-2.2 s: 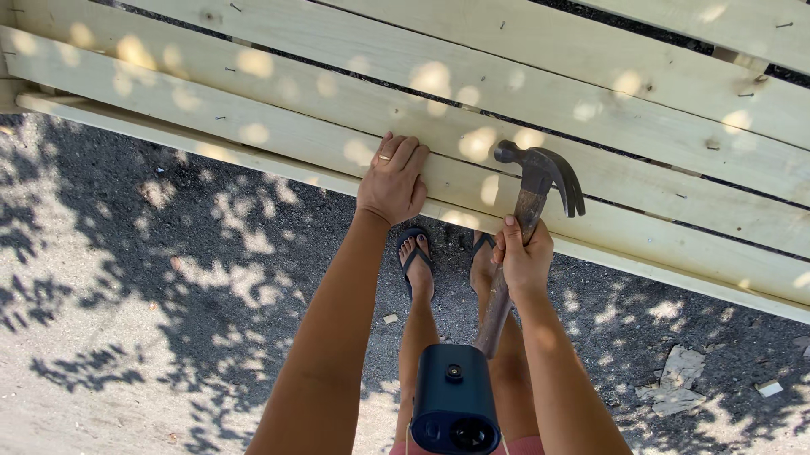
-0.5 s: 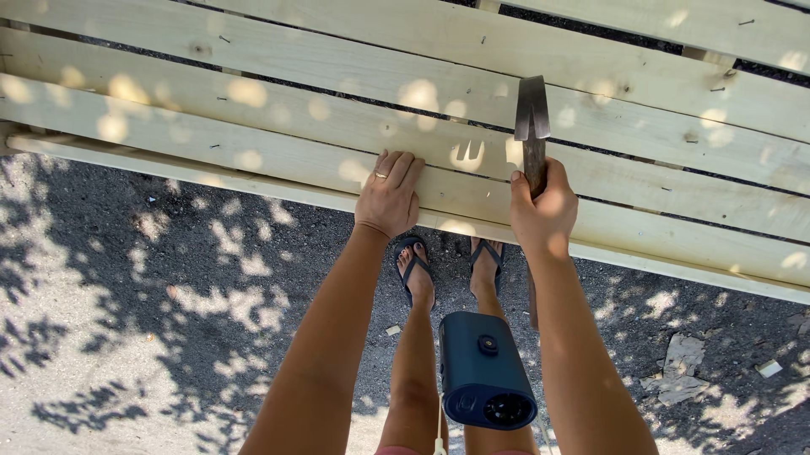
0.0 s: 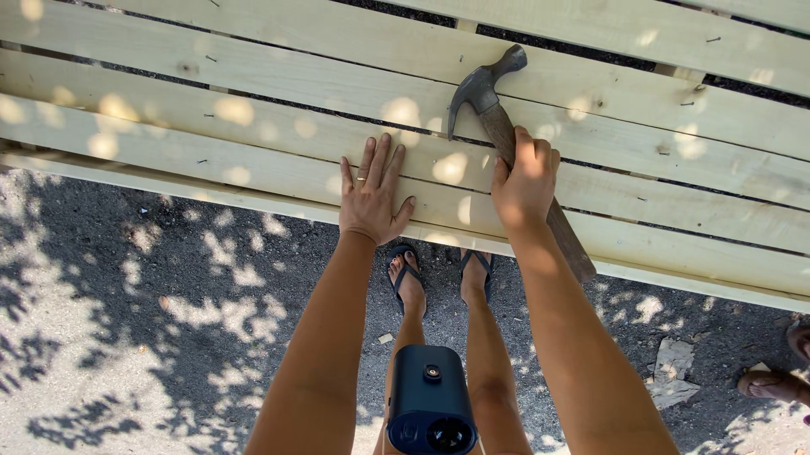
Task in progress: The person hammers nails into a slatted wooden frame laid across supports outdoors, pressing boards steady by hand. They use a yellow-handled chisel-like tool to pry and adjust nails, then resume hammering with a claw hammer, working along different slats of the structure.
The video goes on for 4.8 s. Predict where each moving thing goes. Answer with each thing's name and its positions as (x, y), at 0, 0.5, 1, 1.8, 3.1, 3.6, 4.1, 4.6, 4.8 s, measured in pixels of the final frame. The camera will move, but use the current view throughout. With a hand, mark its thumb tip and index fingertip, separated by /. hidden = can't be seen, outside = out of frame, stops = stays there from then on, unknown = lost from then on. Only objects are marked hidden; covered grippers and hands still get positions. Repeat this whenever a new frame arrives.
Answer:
claw hammer with wooden handle: (509, 145) (506, 154) (506, 154) (506, 154) (766, 162) (761, 145) (764, 96) stops
left hand: (410, 200)/(398, 145) (472, 206)/(481, 177) (514, 244)/(524, 232) (510, 207)/(473, 181) (549, 221)/(566, 171) (542, 218)/(556, 176) (550, 229)/(555, 183) (548, 230)/(554, 182) (548, 220)/(546, 178)
right hand: (500, 162)/(518, 127) (567, 210)/(584, 196) (567, 243)/(571, 236) (580, 245)/(595, 209) (662, 218)/(673, 214) (663, 186)/(672, 169) (664, 149)/(694, 123) (718, 228)/(735, 213) (682, 254)/(681, 241)

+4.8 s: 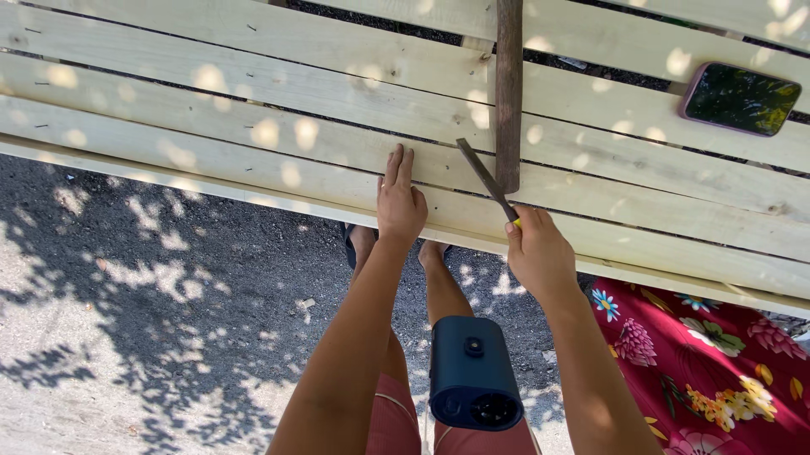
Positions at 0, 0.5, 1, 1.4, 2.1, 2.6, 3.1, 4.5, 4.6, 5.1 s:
yellow-handled chisel-like tool: (504, 202) (434, 164) (476, 109) (476, 102) (470, 97) (476, 102) (479, 114) (487, 126) (488, 122) (487, 111)
left hand: (411, 191)/(408, 150) (448, 178)/(450, 144) (458, 141)/(463, 136) (462, 151)/(464, 146) (468, 146)/(467, 142) (464, 146)/(461, 143) (460, 148)/(461, 142) (498, 140)/(491, 127) (503, 136)/(500, 117) (502, 131)/(493, 117)
right hand: (513, 224)/(518, 212) (511, 195)/(516, 184) (509, 140)/(542, 101) (469, 104)/(479, 132) (482, 94)/(490, 124) (475, 99)/(483, 123) (472, 99)/(480, 129) (501, 151)/(527, 121) (503, 150)/(525, 119) (507, 156)/(523, 124)

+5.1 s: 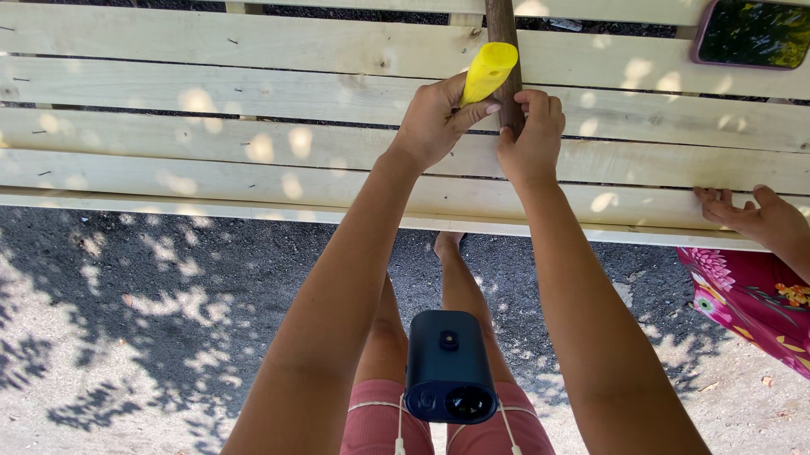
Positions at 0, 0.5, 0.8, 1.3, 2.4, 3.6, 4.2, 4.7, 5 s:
claw hammer with wooden handle: (501, 30) (501, 30) (501, 28) (593, 106) (476, 210) (475, 204) (486, 207) (475, 213) (485, 212)
left hand: (498, 107)/(487, 94) (500, 107)/(491, 92) (499, 108)/(493, 91) (496, 107)/(484, 98) (497, 103)/(485, 94) (504, 94)/(497, 82) stops
right hand: (507, 132)/(519, 97) (501, 122)/(523, 87) (487, 83)/(522, 48) (538, 159)/(543, 148) (469, 216)/(482, 215) (463, 210)/(477, 212) (475, 217)/(485, 220) (463, 224)/(478, 216) (474, 222)/(482, 222)

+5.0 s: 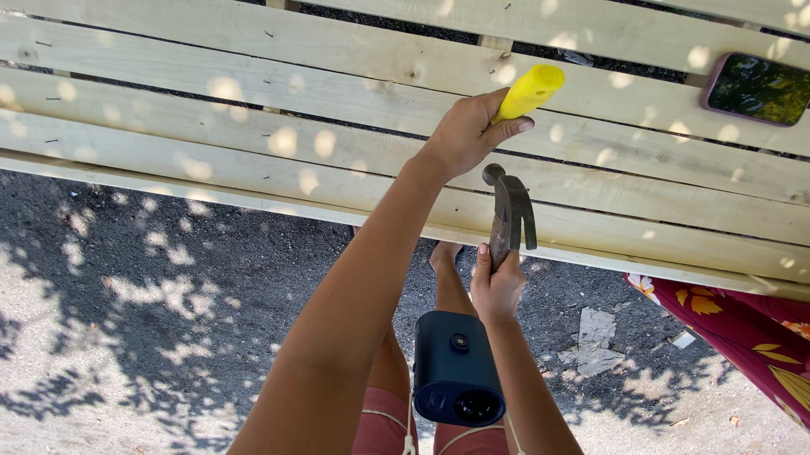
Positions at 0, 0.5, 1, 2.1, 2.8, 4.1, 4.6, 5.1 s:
claw hammer with wooden handle: (502, 240) (520, 240) (518, 225) (680, 74) (603, 148) (545, 158) (538, 142) (536, 149)
yellow-handled chisel-like tool: (514, 105) (464, 66) (462, 53) (511, 50) (516, 25) (499, 52) (467, 59) (468, 44)
left hand: (534, 125)/(522, 112) (494, 82)/(489, 85) (498, 56)/(490, 65) (534, 66)/(524, 42) (532, 54)/(516, 46) (519, 63)/(504, 47) (494, 70)/(480, 70) (495, 54)/(483, 56)
right hand: (483, 247)/(490, 248) (500, 246)/(504, 253) (501, 231)/(504, 241) (643, 68)/(662, 77) (588, 139)/(584, 164) (535, 130)/(534, 159) (526, 120)/(525, 149) (525, 140)/(531, 157)

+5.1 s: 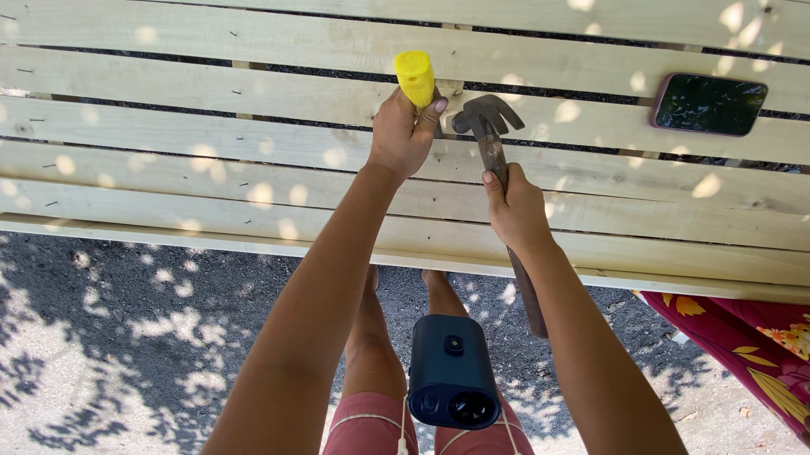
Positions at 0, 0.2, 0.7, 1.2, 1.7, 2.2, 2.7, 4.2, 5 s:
claw hammer with wooden handle: (497, 177) (484, 183) (481, 192) (481, 195) (481, 192) (496, 214) (480, 242) (475, 255) (478, 254)
yellow-handled chisel-like tool: (419, 91) (431, 86) (435, 91) (434, 90) (433, 93) (431, 93) (439, 87) (445, 83) (447, 85)
left hand: (444, 99)/(435, 99) (454, 95)/(442, 94) (457, 100)/(444, 98) (456, 101)/(445, 97) (454, 102)/(445, 96) (453, 102)/(442, 96) (459, 97)/(447, 94) (463, 93)/(453, 89) (463, 93)/(451, 87)
right hand: (485, 170)/(495, 184) (472, 186)/(484, 191) (467, 193)/(479, 197) (468, 195)/(480, 195) (469, 192)/(476, 196) (483, 217)/(484, 228) (469, 246)/(470, 257) (463, 257)/(462, 267) (465, 257)/(464, 266)

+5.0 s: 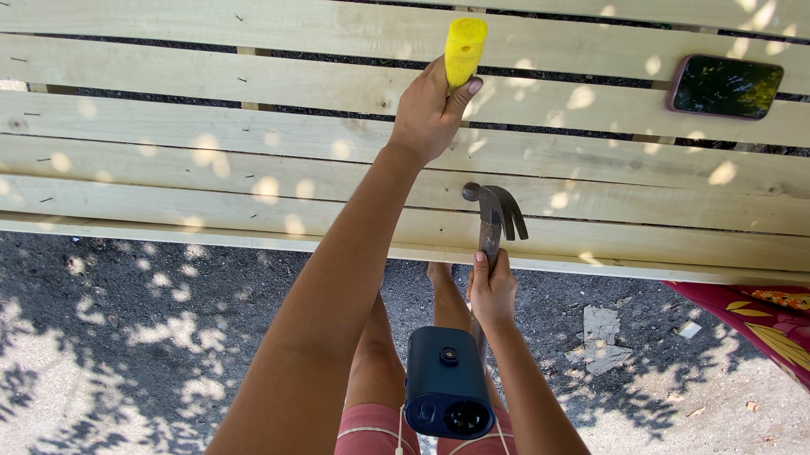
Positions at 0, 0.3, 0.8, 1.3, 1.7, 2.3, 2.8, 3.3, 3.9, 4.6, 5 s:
claw hammer with wooden handle: (490, 248) (488, 243) (490, 216) (500, 216) (502, 212) (497, 213) (499, 212) (492, 209) (500, 220) (494, 223) (492, 229)
yellow-handled chisel-like tool: (461, 71) (461, 72) (466, 66) (461, 56) (458, 49) (457, 46) (456, 45) (464, 43) (446, 49) (434, 67) (428, 70)
left hand: (479, 78)/(464, 74) (481, 78)/(464, 74) (484, 76)/(469, 67) (481, 67)/(467, 65) (476, 56)/(465, 65) (477, 49)/(462, 60) (476, 45)/(462, 54) (485, 47)/(468, 51) (472, 63)/(461, 62) (455, 81)/(444, 81) (451, 83)/(442, 78)
right hand: (477, 252)/(475, 261) (476, 247)/(474, 257) (476, 220)/(476, 233) (482, 223)/(484, 235) (485, 219)/(487, 231) (480, 221)/(482, 229) (483, 220)/(485, 228) (477, 221)/(478, 226) (487, 226)/(488, 237) (479, 232)/(481, 242) (478, 239)/(479, 246)

